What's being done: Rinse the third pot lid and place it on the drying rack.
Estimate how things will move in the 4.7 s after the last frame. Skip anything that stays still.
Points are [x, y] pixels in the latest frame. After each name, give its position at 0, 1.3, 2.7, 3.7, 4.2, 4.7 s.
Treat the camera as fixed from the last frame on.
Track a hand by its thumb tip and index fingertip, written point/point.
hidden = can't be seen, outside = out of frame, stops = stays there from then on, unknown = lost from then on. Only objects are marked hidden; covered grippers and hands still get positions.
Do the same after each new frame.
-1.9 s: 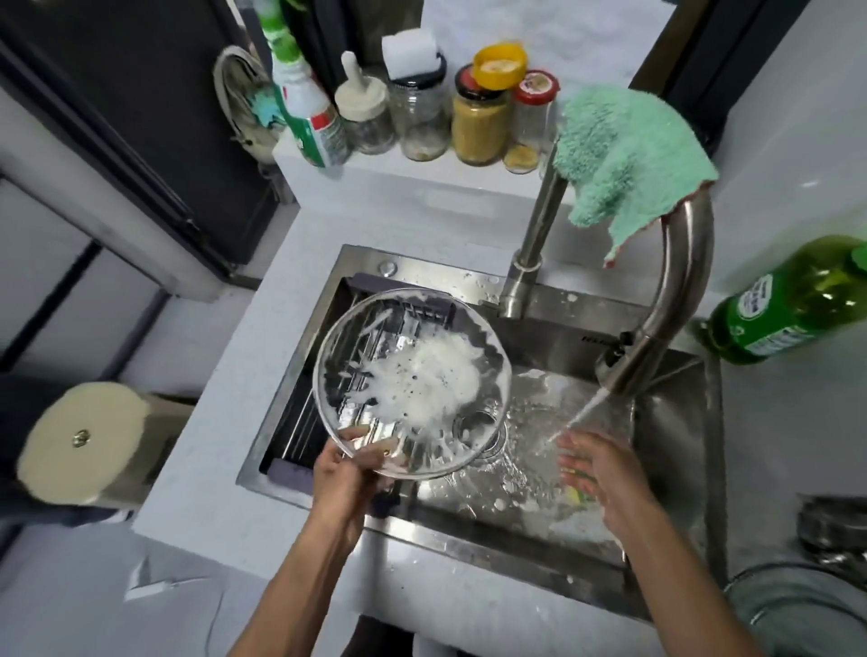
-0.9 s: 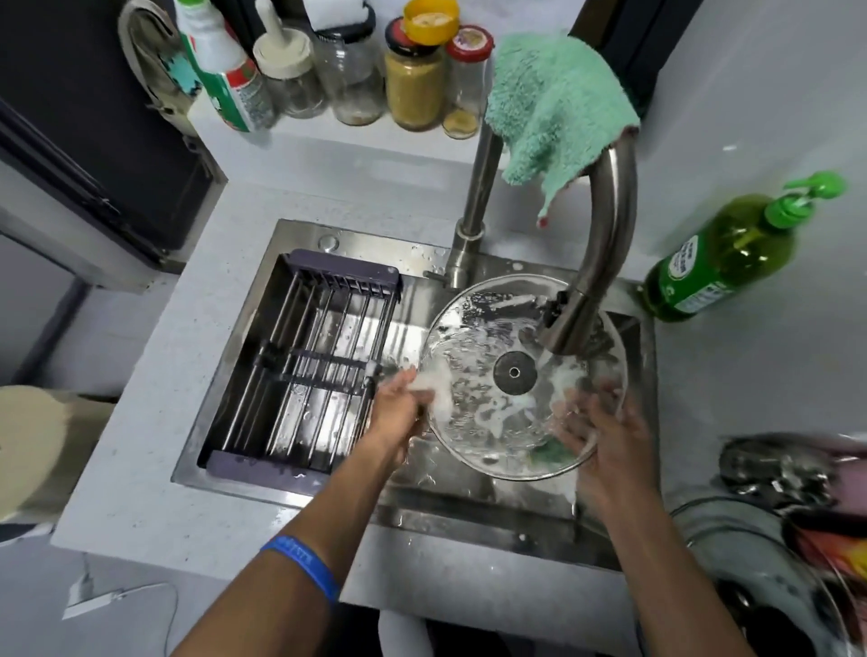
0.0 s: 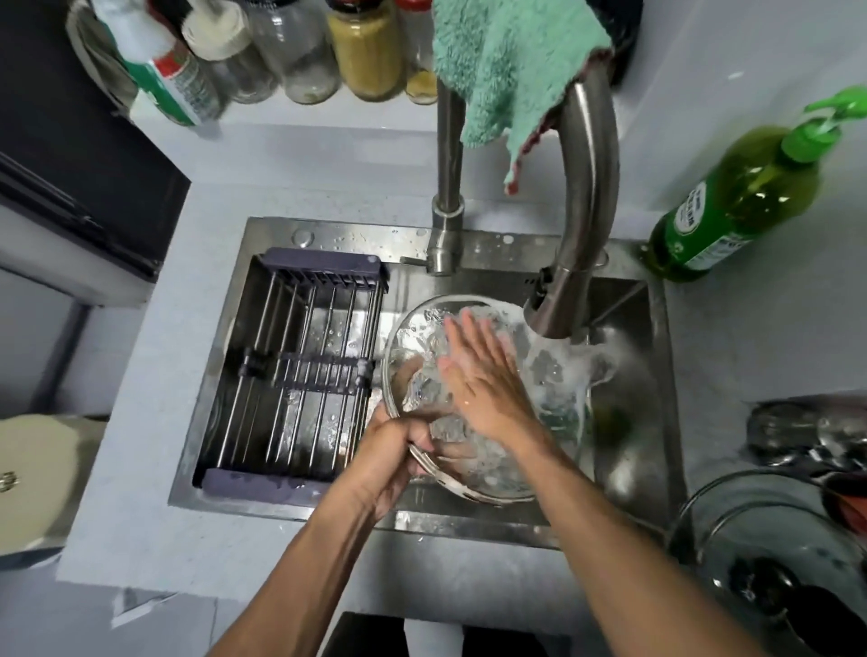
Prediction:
glass pot lid with black knob: [488, 398] [502, 381] [504, 395] [503, 382] [481, 364] [540, 377]
left hand: [427, 453]/[439, 376] [514, 386]/[503, 341] [432, 391]/[458, 379] [407, 379]/[429, 385] [456, 413]/[471, 394] [464, 437]/[435, 366]
right hand: [450, 359]/[461, 317] [567, 416]/[580, 393] [492, 375]/[524, 364] [484, 401]/[506, 367] [528, 363]/[520, 357] [610, 395]/[610, 356]

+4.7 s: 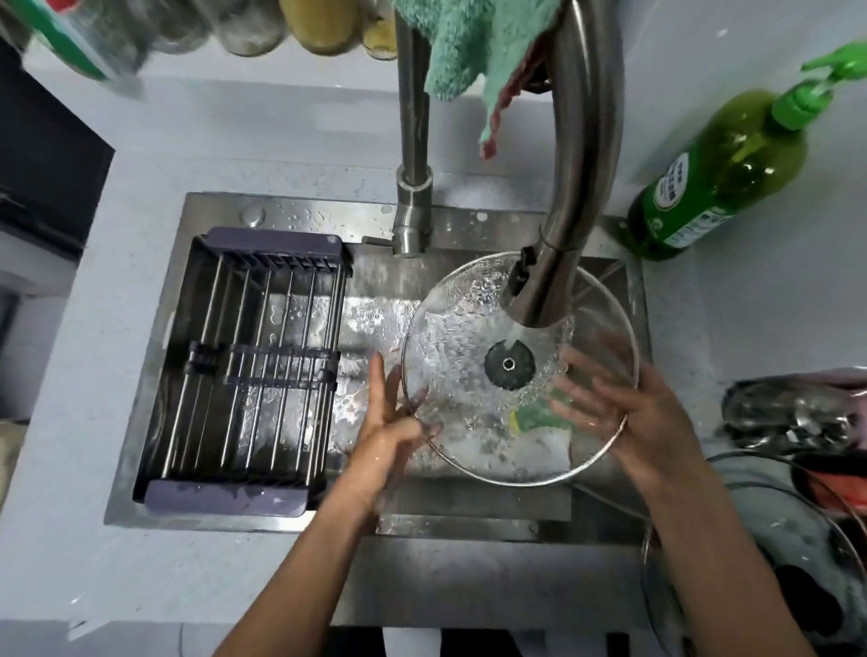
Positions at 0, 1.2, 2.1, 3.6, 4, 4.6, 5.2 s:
glass pot lid with black knob: [519, 367] [453, 387] [500, 360] [454, 385] [439, 376] [508, 373] [506, 357]
left hand: [439, 435]/[406, 357] [406, 449]/[394, 357] [464, 367]/[437, 322] [384, 413]/[405, 350] [390, 420]/[389, 366] [483, 361]/[467, 314] [438, 365]/[392, 320]
right hand: [593, 384]/[593, 342] [468, 361]/[502, 323] [551, 402]/[560, 377] [526, 346]/[534, 329] [515, 375]/[508, 369] [564, 396]/[573, 373] [562, 396]/[568, 375]

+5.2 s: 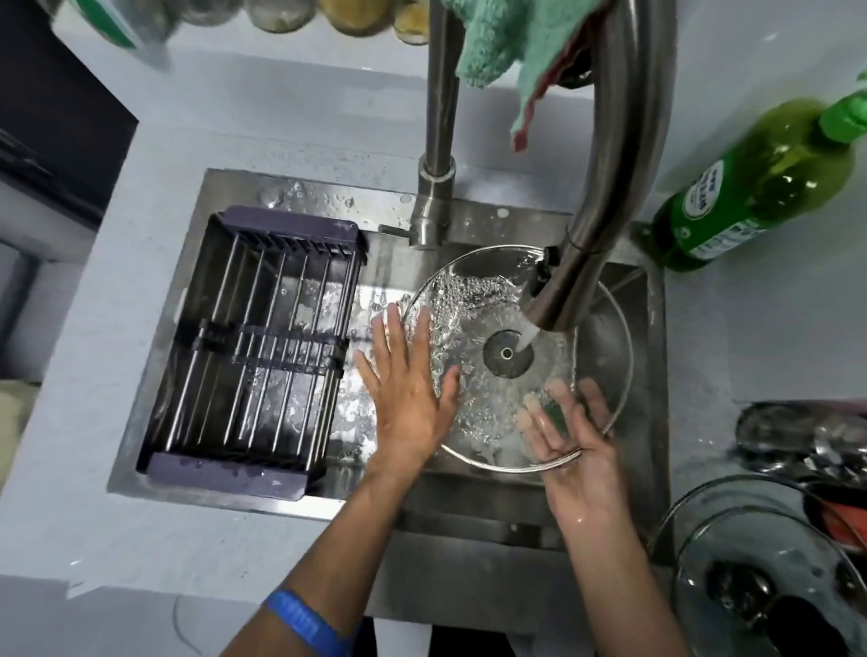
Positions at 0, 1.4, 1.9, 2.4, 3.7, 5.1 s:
glass pot lid with black knob: [516, 358] [496, 360] [526, 370] [538, 385] [545, 347] [471, 387]
left hand: [446, 360]/[403, 311] [444, 372]/[442, 347] [487, 348]/[478, 309] [463, 328]/[455, 324] [430, 387]/[426, 348] [379, 421]/[412, 343]
right hand: [571, 402]/[579, 381] [523, 373]/[521, 353] [591, 399]/[583, 376] [603, 418]/[595, 403] [630, 389]/[639, 344] [559, 343]/[550, 334]

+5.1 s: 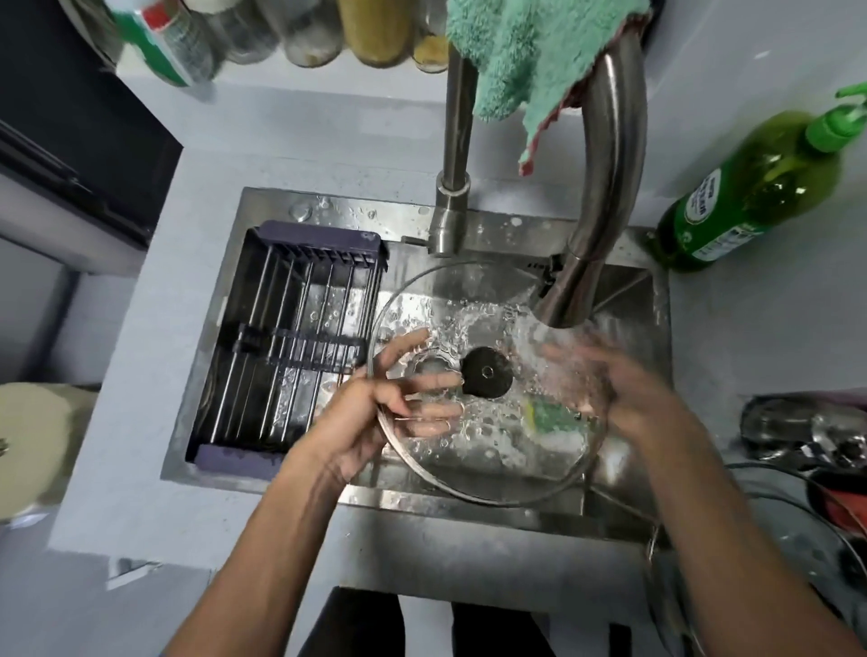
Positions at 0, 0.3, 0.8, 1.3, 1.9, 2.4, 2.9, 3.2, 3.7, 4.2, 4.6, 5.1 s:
glass pot lid with black knob: [488, 382] [523, 388] [506, 371] [530, 368] [477, 375] [476, 384] [456, 374] [491, 388] [473, 386] [465, 369] [534, 390] [564, 349]
left hand: [407, 411]/[433, 342] [432, 347]/[414, 344] [562, 394]/[569, 343] [453, 366]/[428, 313] [416, 419]/[414, 393] [412, 425]/[415, 400] [424, 444]/[406, 358] [438, 449]/[456, 365] [401, 437]/[430, 352] [394, 374]/[396, 335] [425, 343]/[429, 317] [491, 364]/[482, 348]
right hand: [568, 341]/[560, 334] [599, 373]/[600, 347] [578, 407]/[593, 379] [580, 418]/[590, 391] [542, 380]/[543, 364] [541, 392]/[547, 368] [528, 405]/[544, 369] [434, 344]/[439, 296] [528, 348]/[543, 328] [541, 344]/[536, 338] [621, 358]/[619, 344] [637, 387]/[637, 373]

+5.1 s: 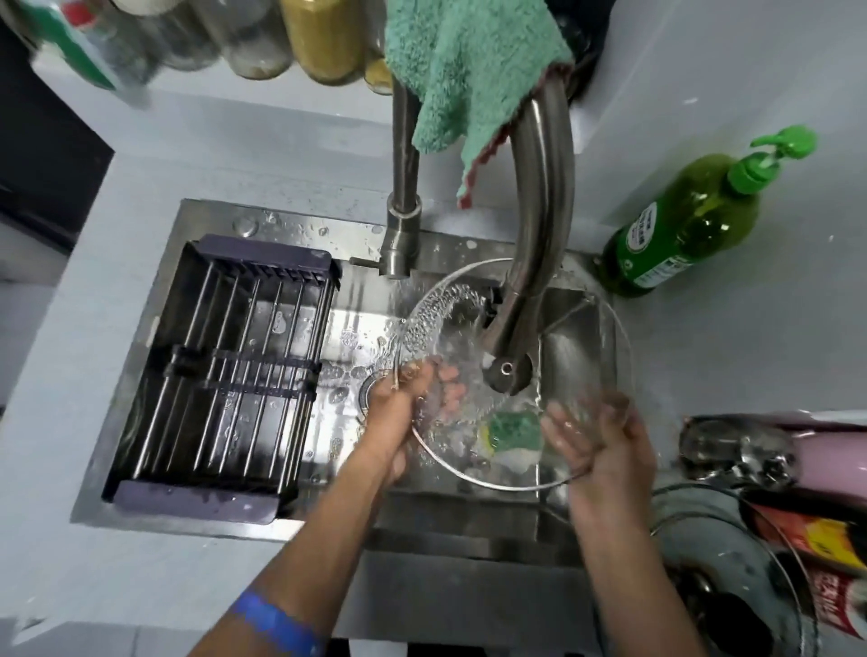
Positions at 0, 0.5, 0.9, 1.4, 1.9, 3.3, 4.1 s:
glass pot lid with black knob: [513, 374] [424, 393] [348, 391] [280, 434] [235, 434] [114, 386] [32, 370]
steel pull-out faucet spray head: [511, 329] [511, 329] [494, 326] [418, 321] [272, 234] [326, 311] [203, 307]
left hand: [442, 389]/[434, 371] [396, 470]/[384, 399] [324, 492]/[310, 423] [260, 503]/[234, 446] [213, 498]/[189, 442] [105, 470]/[47, 416] [6, 444]/outside
right hand: [583, 412]/[583, 398] [492, 413]/[495, 407] [488, 259]/[511, 265] [416, 298]/[397, 286] [261, 243]/[249, 223] [326, 305]/[301, 294] [194, 298]/[177, 291]

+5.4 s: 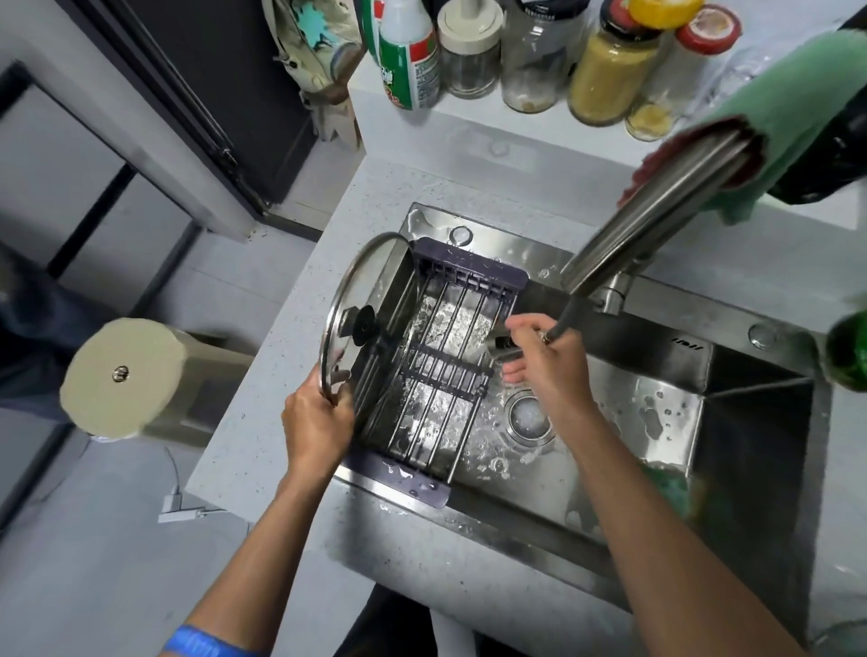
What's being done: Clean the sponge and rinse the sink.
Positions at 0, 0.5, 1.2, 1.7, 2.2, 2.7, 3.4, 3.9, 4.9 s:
yellow and green sponge: [667, 489] [667, 489] [667, 489] [656, 487] [644, 453] [657, 386] [688, 393] [683, 383] [712, 402]
steel pull-out faucet spray head: [512, 345] [705, 411] [701, 477] [806, 394] stops
left hand: [344, 387]/[339, 353] [402, 465]/[392, 447] [597, 508]/[615, 475] [720, 474]/[704, 404] [632, 480]/[644, 458] [617, 449]/[634, 437] [687, 406]/[699, 397] [811, 416]/[774, 391] [598, 388]/[620, 403]
right hand: [519, 329]/[507, 326] [698, 397]/[686, 390] [682, 487]/[687, 455] [647, 508]/[665, 478] [624, 445]/[652, 439] [663, 368]/[669, 363] [714, 365]/[695, 362] [762, 396]/[738, 374] [718, 372]/[716, 377]

